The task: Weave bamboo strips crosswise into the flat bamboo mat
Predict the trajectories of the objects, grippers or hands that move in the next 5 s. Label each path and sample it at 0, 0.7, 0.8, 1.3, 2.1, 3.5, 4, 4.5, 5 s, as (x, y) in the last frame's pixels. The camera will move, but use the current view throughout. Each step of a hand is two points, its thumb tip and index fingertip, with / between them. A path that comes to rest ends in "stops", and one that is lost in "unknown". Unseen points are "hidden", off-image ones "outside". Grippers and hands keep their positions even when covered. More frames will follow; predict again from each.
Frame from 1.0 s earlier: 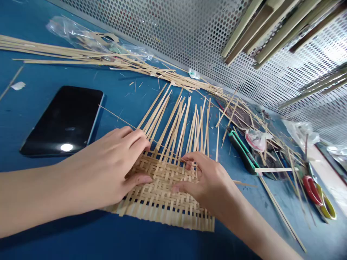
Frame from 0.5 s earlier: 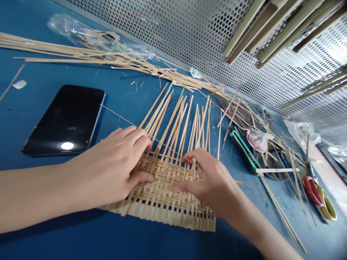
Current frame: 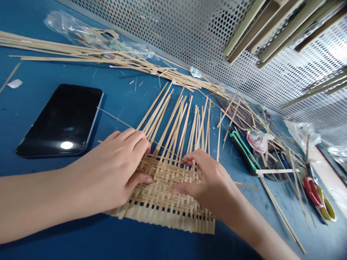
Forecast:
thin bamboo weaving strip: (166, 149) (183, 149) (184, 151) (186, 152) (182, 150) (175, 144) (169, 146) (167, 148) (177, 145)
left hand: (147, 168)/(143, 161) (187, 196)/(182, 169) (187, 195)/(180, 170) (183, 187)/(180, 171) (184, 184)/(181, 176) (177, 181)/(184, 174) (178, 180)/(183, 170) (175, 182)/(181, 174) (177, 180)/(185, 172)
right hand: (169, 191)/(182, 165) (191, 187)/(201, 166) (193, 182)/(203, 166) (191, 181)/(205, 172) (192, 182)/(205, 170) (188, 183)/(195, 166) (191, 181)/(195, 166) (192, 183)/(195, 170) (188, 194)/(198, 169)

